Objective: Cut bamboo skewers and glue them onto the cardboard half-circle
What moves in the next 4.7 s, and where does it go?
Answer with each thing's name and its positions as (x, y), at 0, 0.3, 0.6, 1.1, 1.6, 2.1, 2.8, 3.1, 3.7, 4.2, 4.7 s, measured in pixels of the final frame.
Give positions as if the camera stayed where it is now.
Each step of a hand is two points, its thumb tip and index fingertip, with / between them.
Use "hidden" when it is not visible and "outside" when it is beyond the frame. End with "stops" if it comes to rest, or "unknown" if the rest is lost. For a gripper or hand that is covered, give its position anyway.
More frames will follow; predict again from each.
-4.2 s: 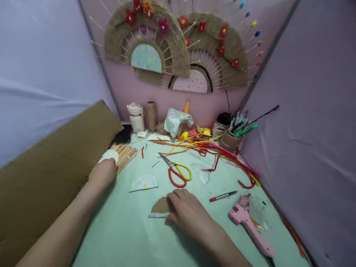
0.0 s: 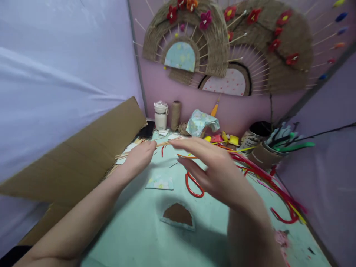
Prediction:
bundle of bamboo skewers: (146, 148) (172, 140) (192, 138) (176, 143) (183, 146) (183, 147) (180, 150) (172, 143) (170, 135) (186, 144) (183, 146)
left hand: (155, 147)/(156, 150) (180, 146)/(180, 147) (183, 136)/(182, 125) (182, 137)/(183, 138) (191, 146)/(191, 148) (193, 149)/(192, 150) (189, 149)/(187, 149) (175, 137)/(178, 134) (175, 133)/(175, 131) (190, 153)/(190, 156) (189, 155)/(190, 156)
right hand: (183, 162)/(169, 145) (188, 153)/(185, 150) (189, 143)/(185, 147) (172, 152)/(173, 158) (187, 134)/(185, 135) (190, 134)/(191, 135) (264, 117)/(261, 120) (193, 132)/(189, 134) (184, 142)/(178, 141) (185, 139)/(182, 137) (184, 140)/(183, 141)

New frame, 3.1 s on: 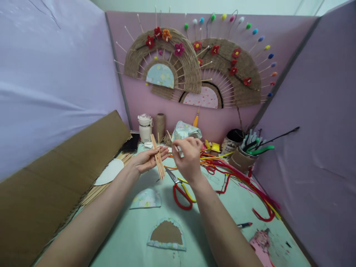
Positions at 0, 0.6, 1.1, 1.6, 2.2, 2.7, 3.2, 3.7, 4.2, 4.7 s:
bundle of bamboo skewers: (157, 156) (154, 149) (171, 157) (168, 159) stops
left hand: (160, 150)/(163, 146) (160, 146)/(159, 144) (175, 165)/(176, 168) (174, 167)/(176, 168) (173, 164)/(176, 164) stops
right hand: (175, 145)/(172, 147) (169, 155)/(163, 154) (170, 151)/(166, 150) (168, 152)/(167, 154) (169, 153)/(167, 157) (171, 151)/(172, 156) (169, 150)/(170, 150) (170, 148)/(170, 153) (170, 151)/(172, 151) (168, 150)/(168, 154)

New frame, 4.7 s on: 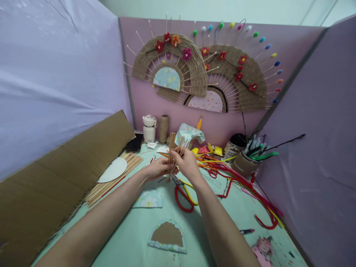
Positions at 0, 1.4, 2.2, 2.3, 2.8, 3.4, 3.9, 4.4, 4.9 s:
plain bamboo skewer: hidden hidden hidden hidden hidden hidden hidden (132, 176) (140, 165)
left hand: (175, 165)/(177, 167) (175, 165)/(177, 168) (175, 165)/(177, 169) (175, 166)/(177, 171) (178, 175)/(178, 180) (176, 179)/(177, 179) (173, 181)/(175, 180) (139, 167)/(139, 166) (143, 145)/(144, 145)
right hand: (172, 151)/(172, 155) (174, 154)/(173, 157) (172, 155)/(172, 156) (170, 155)/(171, 156) (166, 163)/(169, 164) (170, 157)/(171, 162) (169, 158)/(170, 163) stops

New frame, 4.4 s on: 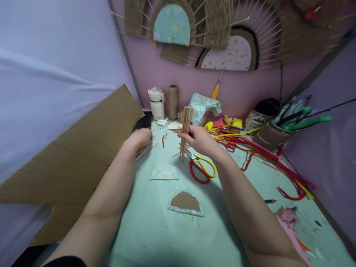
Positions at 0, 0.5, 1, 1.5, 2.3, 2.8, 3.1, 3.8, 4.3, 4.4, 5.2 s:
plain bamboo skewer: (145, 152) (150, 141) (169, 127) (178, 133) hidden hidden hidden hidden hidden hidden hidden
left hand: (150, 144)/(151, 143) (150, 120)/(152, 120) (167, 110)/(165, 111) (178, 122)/(178, 122) (151, 131)/(153, 131) (149, 145)/(148, 142) (149, 144)/(149, 142) (154, 142)/(151, 138) (154, 144)/(152, 141) (153, 145)/(152, 143) (171, 117)/(167, 116)
right hand: (178, 133)/(183, 138) (179, 133)/(183, 138) (177, 135)/(181, 139) (178, 134)/(176, 135) (176, 136)/(182, 141) stops

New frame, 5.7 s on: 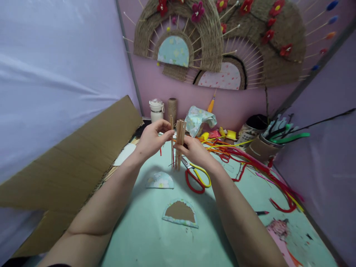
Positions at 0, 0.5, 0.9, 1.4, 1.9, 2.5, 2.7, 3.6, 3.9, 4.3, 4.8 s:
bundle of bamboo skewers: (180, 145) (178, 145) (178, 145) (179, 145) (179, 145) (179, 145) (179, 145) (191, 140) (188, 142) (184, 144) (182, 144)
red-stained bamboo skewer: (172, 143) (174, 146) (174, 148) (174, 152) hidden hidden hidden hidden hidden hidden hidden
plain bamboo skewer: hidden hidden hidden hidden hidden hidden (150, 123) (176, 125) (182, 139) (178, 146) hidden
left hand: (175, 132)/(172, 131) (177, 136)/(175, 135) (176, 138)/(176, 138) (147, 143)/(148, 144) (145, 148)/(145, 148) (148, 144)/(147, 144) (150, 124)/(150, 122) (177, 146)/(181, 136) (175, 157)/(179, 157) (173, 164)/(179, 165) (186, 162)/(187, 166)
right hand: (175, 145)/(176, 149) (175, 147)/(173, 150) (174, 149)/(173, 151) (174, 148)/(176, 152) (174, 148)/(176, 153) (173, 148)/(177, 152) (174, 148)/(177, 152) (186, 137)/(190, 144) (182, 140)/(186, 146) (179, 144)/(180, 149) (178, 146)/(178, 150)

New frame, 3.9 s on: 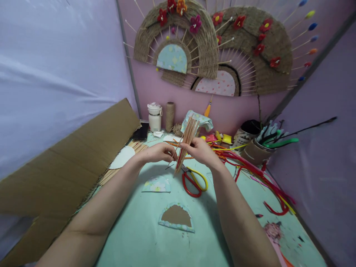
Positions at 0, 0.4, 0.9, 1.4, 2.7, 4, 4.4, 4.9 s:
bundle of bamboo skewers: (186, 145) (181, 148) (179, 148) (182, 151) (172, 166) (162, 166) (159, 165) (158, 162)
red-stained bamboo skewer: hidden hidden hidden hidden (168, 170) (168, 152) (169, 154) (175, 150)
plain bamboo skewer: (179, 142) (176, 149) hidden hidden hidden hidden hidden hidden
left hand: (173, 160)/(176, 161) (171, 167)/(176, 168) (184, 165)/(184, 169) (184, 170)/(184, 170) (171, 164)/(180, 168) (169, 161)/(168, 166) (165, 159)/(164, 163) (167, 159)/(165, 165)
right hand: (180, 144)/(183, 150) (176, 148)/(178, 152) (175, 150)/(176, 153) (176, 146)/(177, 151) (170, 152)/(174, 153) (165, 155)/(172, 158) (168, 154)/(170, 158) (173, 147)/(176, 151)

